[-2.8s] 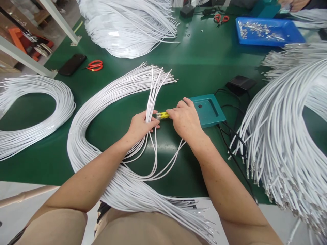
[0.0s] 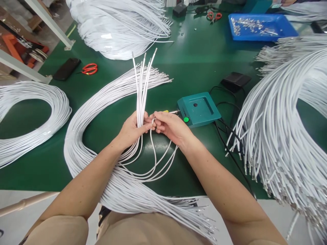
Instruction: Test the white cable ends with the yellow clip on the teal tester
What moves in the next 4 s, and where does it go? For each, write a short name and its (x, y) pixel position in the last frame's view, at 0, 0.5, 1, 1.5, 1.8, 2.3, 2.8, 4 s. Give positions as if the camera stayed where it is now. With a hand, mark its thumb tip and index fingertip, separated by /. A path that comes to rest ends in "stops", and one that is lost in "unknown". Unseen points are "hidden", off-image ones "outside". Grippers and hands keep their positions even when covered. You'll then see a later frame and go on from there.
small bunch of white cables: (140, 114) (142, 115) (142, 113) (145, 114) (145, 113) (138, 111) (147, 117) (138, 112)
yellow test clip: (164, 112) (160, 114) (158, 116) (158, 116) (163, 114) stops
single white cable: hidden hidden hidden hidden hidden (139, 152) (153, 137) (158, 148)
left hand: (155, 125)/(149, 118) (153, 124)/(153, 113) (154, 122)/(152, 113) (155, 123)/(154, 114) (156, 123)/(153, 115) (148, 120)/(146, 114) (154, 130)/(153, 125) (153, 123)/(144, 119)
right hand: (155, 111)/(153, 120) (156, 116)/(155, 122) (167, 114)/(164, 114) (168, 113)/(165, 117) (177, 105)/(179, 92) (138, 149)/(145, 149) (158, 112)/(159, 119) (151, 115)/(150, 119)

